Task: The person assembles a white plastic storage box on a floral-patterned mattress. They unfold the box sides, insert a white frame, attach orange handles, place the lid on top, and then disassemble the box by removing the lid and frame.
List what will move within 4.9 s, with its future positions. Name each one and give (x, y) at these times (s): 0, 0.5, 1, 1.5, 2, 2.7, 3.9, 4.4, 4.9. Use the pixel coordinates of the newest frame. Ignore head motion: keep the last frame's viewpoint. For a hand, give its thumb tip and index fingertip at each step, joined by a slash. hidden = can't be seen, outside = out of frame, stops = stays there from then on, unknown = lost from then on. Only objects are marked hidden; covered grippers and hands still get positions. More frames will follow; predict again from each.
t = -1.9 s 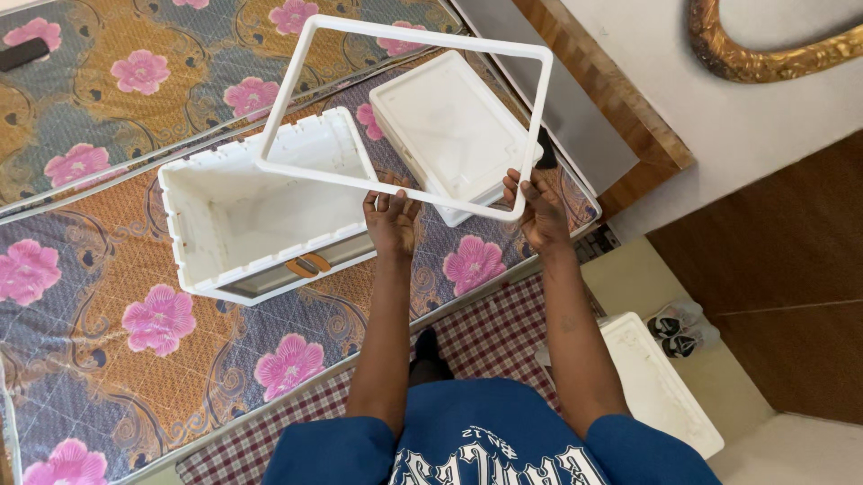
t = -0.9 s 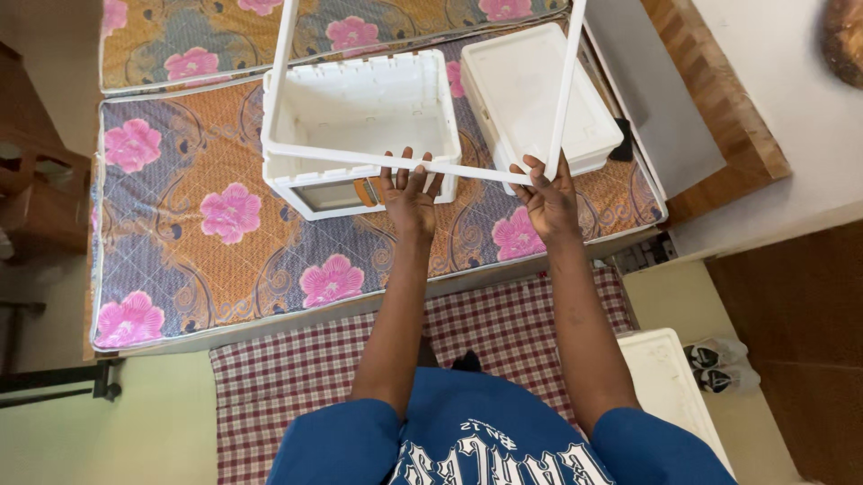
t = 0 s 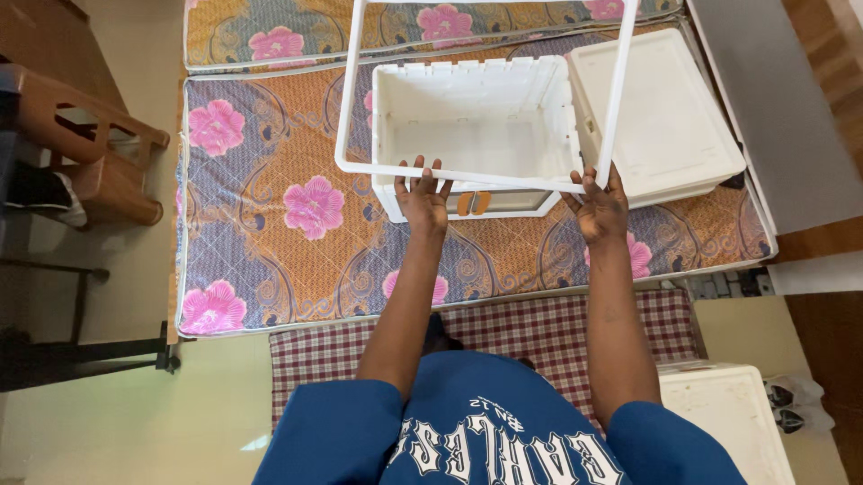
white rectangular plastic frame: (485, 84) (482, 95) (484, 93) (481, 101) (476, 110) stops
left hand: (428, 173)/(403, 164) (385, 175)/(381, 172) (383, 165)/(369, 161) (391, 172)/(373, 168) stops
right hand: (586, 179)/(600, 158) (575, 174)/(586, 156) (581, 166)/(591, 150) (574, 160)/(583, 143) (568, 160)/(577, 142) (577, 159)/(580, 151) stops

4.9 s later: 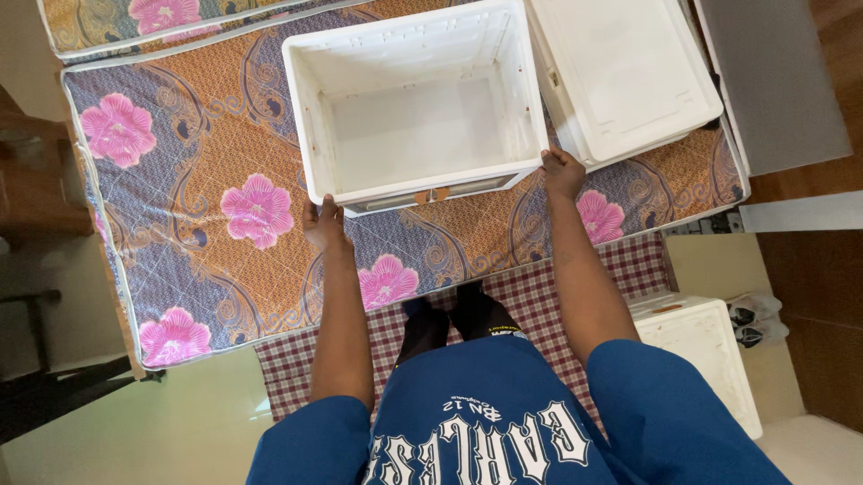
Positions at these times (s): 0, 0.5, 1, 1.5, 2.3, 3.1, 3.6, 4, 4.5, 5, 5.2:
left hand: (329, 199)/(314, 192) (329, 197)/(314, 189) (325, 190)/(303, 185) (320, 190)/(305, 176) (323, 192)/(308, 172) (328, 192)/(311, 167) (331, 200)/(310, 160) (328, 193)/(311, 154) (310, 127)/(300, 85) (314, 119)/(296, 71) (314, 132)/(295, 85)
right hand: (545, 152)/(547, 147) (543, 153)/(546, 147) (541, 149)/(546, 128) (538, 144)/(541, 118) (540, 145)/(539, 112) (539, 145)/(543, 111) (542, 151)/(542, 115) (536, 139)/(539, 107) (514, 91)/(525, 53) (502, 78)/(512, 38) (508, 83)/(513, 42)

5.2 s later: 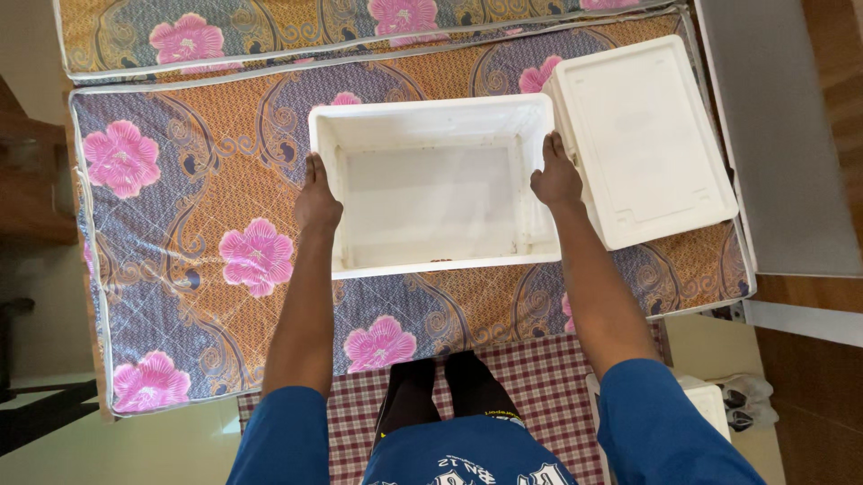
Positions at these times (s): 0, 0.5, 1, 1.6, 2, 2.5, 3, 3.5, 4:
white rectangular plastic frame: (437, 186) (443, 195) (439, 202) (440, 208) (440, 205) (444, 193) (441, 196) (438, 192) (445, 199)
left hand: (327, 206)/(312, 156) (332, 252)/(315, 216) (332, 276)/(316, 271) (363, 288)/(314, 283) (364, 288)/(316, 280) (389, 272)/(367, 268) (413, 274)/(415, 273) (432, 305)/(420, 276) (434, 316)/(427, 287)
right hand: (540, 174)/(551, 134) (562, 220)/(565, 187) (555, 263)/(574, 240) (540, 273)/(572, 243) (539, 268)/(565, 245) (524, 266)/(578, 260) (497, 282)/(517, 261) (490, 287)/(501, 253) (464, 311)/(478, 288)

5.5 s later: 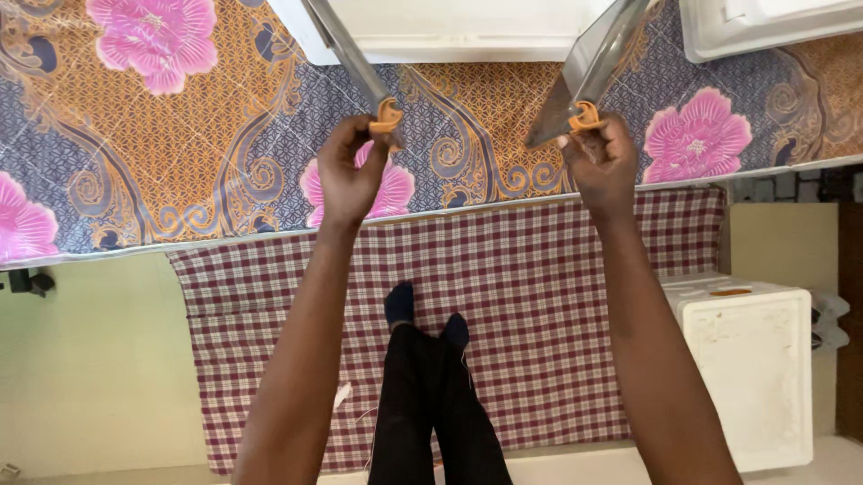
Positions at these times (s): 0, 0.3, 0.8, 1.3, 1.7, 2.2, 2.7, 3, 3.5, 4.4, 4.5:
white storage box with orange-handled doors: (458, 30) (452, 45) (448, 77) (447, 83) (449, 77) (481, 78) (482, 80) (468, 77) (387, 73) hidden hidden
left hand: (385, 137)/(382, 124) (335, 166)/(310, 146) (284, 155)/(260, 143) (312, 165)/(261, 130) (312, 171)/(293, 140) (382, 160)/(377, 150) (441, 139)/(430, 145) (460, 120)/(451, 107) (471, 71)/(461, 77) (485, 73)/(468, 83) (483, 74)/(467, 85)
right hand: (562, 139)/(577, 120) (595, 147)/(618, 133) (642, 155)/(655, 141) (623, 167)/(646, 144) (616, 172)/(625, 159) (575, 158)/(582, 151) (541, 140)/(553, 148) (529, 123)/(532, 122) (516, 72)/(520, 82) (496, 64)/(511, 94) (495, 66)/(508, 95)

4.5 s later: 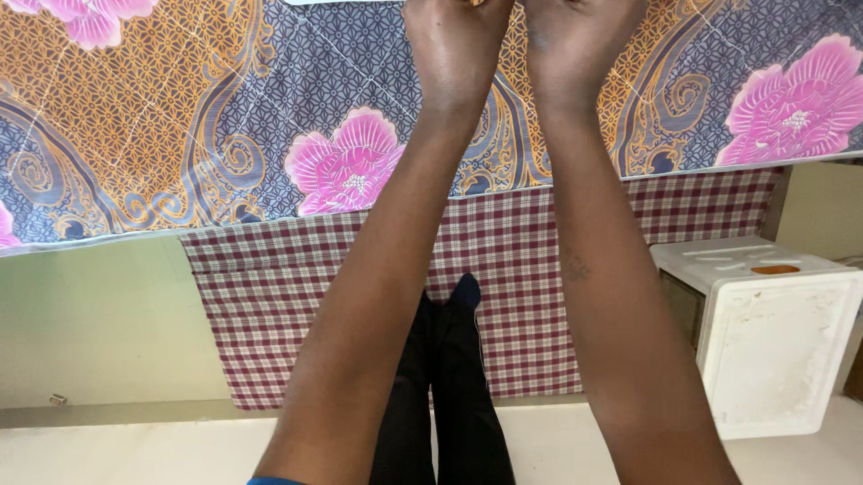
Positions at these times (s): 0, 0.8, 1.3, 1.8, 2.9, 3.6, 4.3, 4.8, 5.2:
right hand: outside/(548, 8) outside outside outside unknown

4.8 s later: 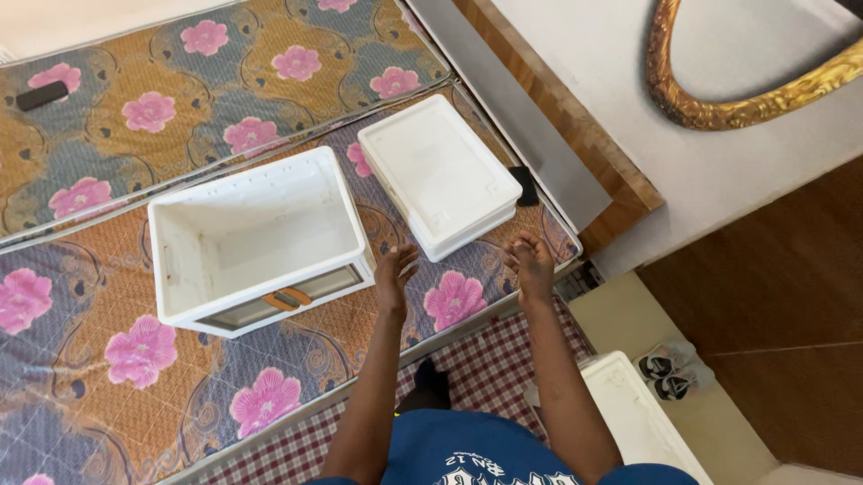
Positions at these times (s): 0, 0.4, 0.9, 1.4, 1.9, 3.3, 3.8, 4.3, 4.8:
white plastic lid: (440, 168) (440, 168) (440, 168) (440, 168) (431, 165) (434, 154) stops
left hand: (391, 249)/(408, 245) (390, 207)/(405, 205) (386, 187)/(396, 184) (398, 186)/(399, 190) (399, 199)/(406, 204) (401, 220)/(414, 226) (401, 225)/(415, 231) (399, 234)/(411, 239) (397, 230)/(410, 236)
right hand: (519, 242)/(522, 232) (502, 208)/(507, 203) (493, 195)/(496, 194) (476, 205)/(480, 206) (454, 222)/(457, 227) (460, 208)/(462, 211) (461, 222)/(462, 221) (446, 209)/(448, 220) (450, 207)/(452, 214)

